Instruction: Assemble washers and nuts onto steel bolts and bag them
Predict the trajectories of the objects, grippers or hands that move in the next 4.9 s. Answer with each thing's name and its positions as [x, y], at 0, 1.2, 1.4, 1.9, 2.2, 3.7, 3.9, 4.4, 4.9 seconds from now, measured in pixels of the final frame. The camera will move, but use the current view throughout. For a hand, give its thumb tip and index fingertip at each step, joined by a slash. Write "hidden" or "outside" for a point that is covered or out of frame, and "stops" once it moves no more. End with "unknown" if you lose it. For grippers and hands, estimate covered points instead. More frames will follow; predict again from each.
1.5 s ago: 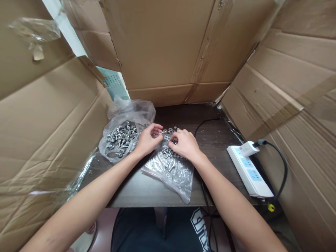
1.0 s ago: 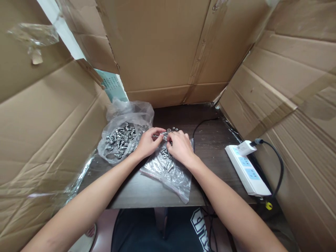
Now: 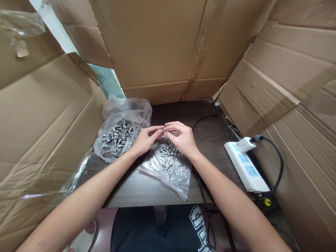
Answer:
right hand: [165, 132]/[162, 131] [167, 128]/[169, 137] [167, 130]/[166, 126] [167, 130]/[164, 125] [167, 129]/[164, 124] [167, 130]/[164, 127] [167, 131]/[163, 128] [166, 130]/[163, 127] [165, 128]/[167, 134]

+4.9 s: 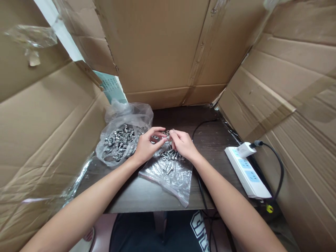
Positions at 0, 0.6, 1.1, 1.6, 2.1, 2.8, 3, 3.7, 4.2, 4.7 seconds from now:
right hand: [166, 132]/[168, 139] [167, 130]/[167, 137] [168, 130]/[168, 140] [166, 131]/[167, 137] [164, 133]/[166, 140] [166, 134]/[165, 138] [163, 140]/[163, 133] [166, 132]/[166, 140] stops

